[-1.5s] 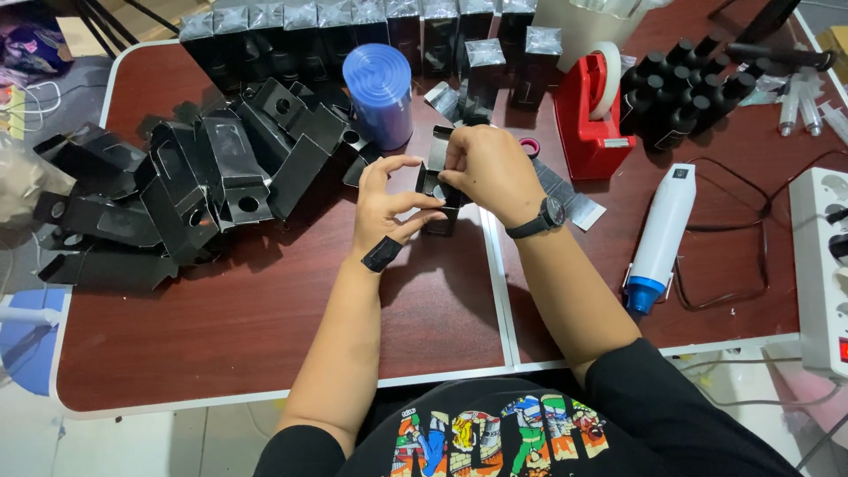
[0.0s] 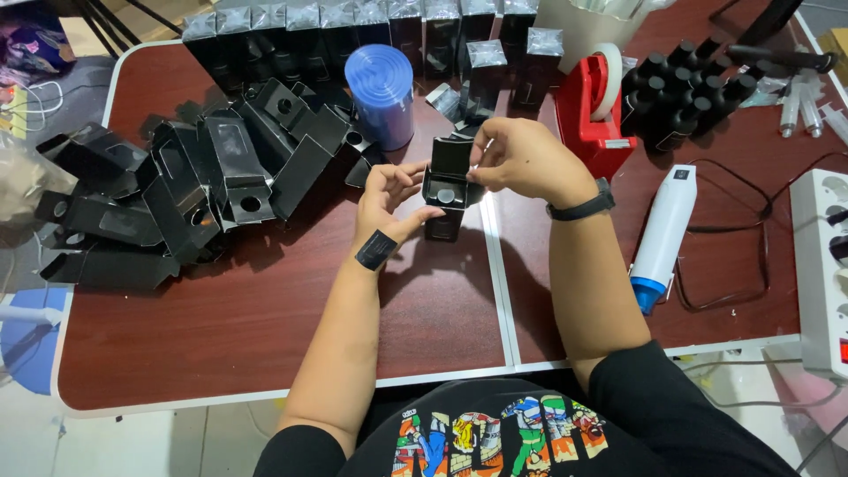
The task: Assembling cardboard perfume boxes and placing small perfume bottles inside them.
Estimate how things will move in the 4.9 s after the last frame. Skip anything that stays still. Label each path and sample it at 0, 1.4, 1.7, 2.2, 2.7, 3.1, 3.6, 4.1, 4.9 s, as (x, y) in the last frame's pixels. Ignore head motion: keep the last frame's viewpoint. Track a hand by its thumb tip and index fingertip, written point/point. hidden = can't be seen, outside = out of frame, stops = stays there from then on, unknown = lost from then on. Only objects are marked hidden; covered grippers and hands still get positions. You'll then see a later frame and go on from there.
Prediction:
small black cardboard perfume box: (445, 199) (436, 181) (434, 181) (435, 185) (435, 184) (434, 185) (434, 185) (433, 186) (461, 171)
left hand: (443, 210)/(405, 185) (436, 190)/(432, 165) (434, 188)/(433, 169) (434, 189)/(428, 178) (432, 188)/(419, 182) (427, 184)/(419, 181) (423, 186)/(418, 171) (430, 193)/(425, 186) (445, 204)/(426, 159)
right hand: (469, 180)/(474, 163) (450, 166)/(445, 150) (453, 140)/(457, 120) (451, 171)/(445, 156) (452, 180)/(448, 169) (452, 181)/(449, 172) (451, 180)/(451, 179) (451, 187)/(449, 185) (471, 187)/(458, 139)

